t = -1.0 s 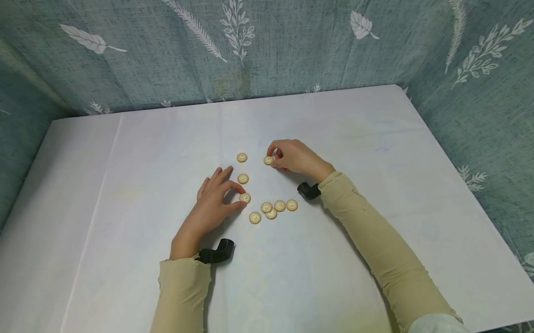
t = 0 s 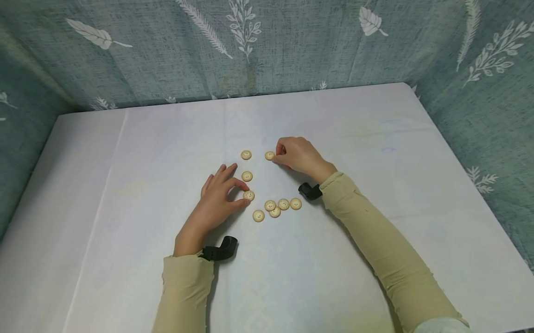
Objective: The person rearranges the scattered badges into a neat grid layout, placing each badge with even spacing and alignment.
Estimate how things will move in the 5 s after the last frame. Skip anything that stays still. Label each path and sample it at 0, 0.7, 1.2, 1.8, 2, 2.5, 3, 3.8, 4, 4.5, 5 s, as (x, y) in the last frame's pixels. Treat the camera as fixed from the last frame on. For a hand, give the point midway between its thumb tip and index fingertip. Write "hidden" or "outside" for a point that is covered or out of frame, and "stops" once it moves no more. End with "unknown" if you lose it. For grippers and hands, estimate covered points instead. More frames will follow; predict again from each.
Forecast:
right hand: (269, 159) (268, 158) (268, 161) (269, 160) (269, 160) (267, 166) (264, 179) (264, 191) (269, 193) (265, 203) (262, 209)

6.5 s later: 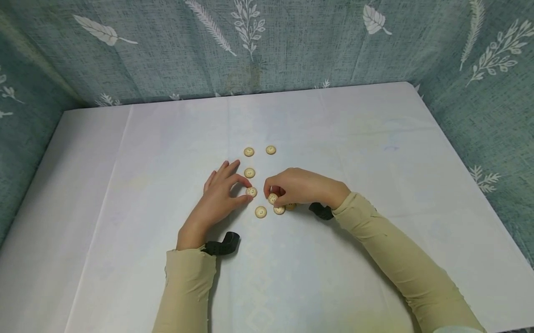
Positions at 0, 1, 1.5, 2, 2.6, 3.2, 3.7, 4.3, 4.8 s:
round cream badge: (273, 199) (286, 187) (284, 186) (283, 184) (283, 180) (284, 178) (282, 174) (278, 173) (277, 174)
right hand: (266, 201) (280, 188) (279, 188) (278, 186) (277, 183) (277, 180) (275, 176) (273, 174) (275, 182)

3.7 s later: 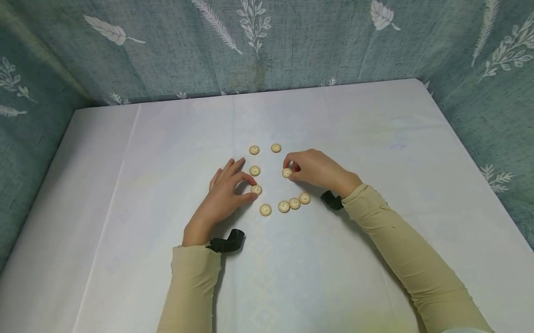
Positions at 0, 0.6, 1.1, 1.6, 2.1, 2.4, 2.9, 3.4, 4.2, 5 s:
right hand: (280, 174) (278, 172) (280, 180) (278, 179) (278, 179) (280, 171) (277, 172) (277, 173) (284, 173) (264, 201)

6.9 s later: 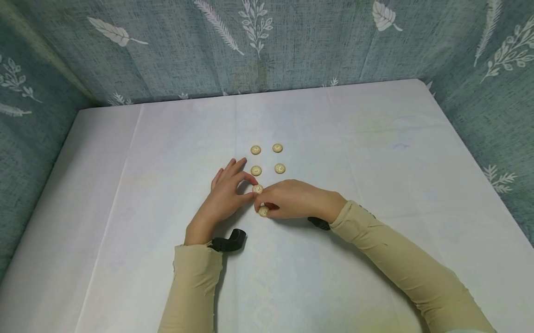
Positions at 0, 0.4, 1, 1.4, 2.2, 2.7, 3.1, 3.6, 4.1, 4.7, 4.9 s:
round cream badge: (264, 211) (267, 206) (276, 198) (292, 188) (296, 185) (290, 185) (286, 187) stops
right hand: (257, 212) (259, 207) (269, 202) (284, 192) (290, 187) (285, 188) (283, 187) (281, 188) stops

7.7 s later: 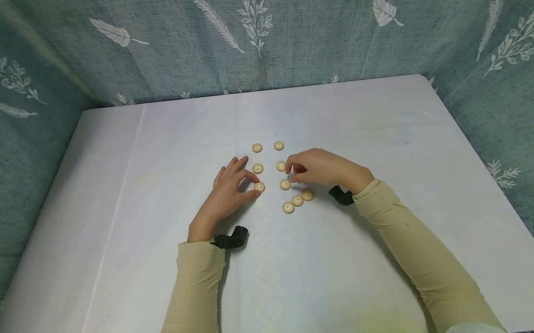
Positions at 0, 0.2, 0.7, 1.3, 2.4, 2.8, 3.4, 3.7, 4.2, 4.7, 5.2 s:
round cream badge: (289, 207) (289, 207) (289, 207) (289, 207) (289, 211) (287, 211) (283, 210) (285, 208) (299, 179) (309, 171) (311, 168)
right hand: (283, 178) (287, 177) (287, 190) (284, 201) (283, 209) (280, 212) (276, 211) (277, 209) (290, 180) (300, 172) (303, 170)

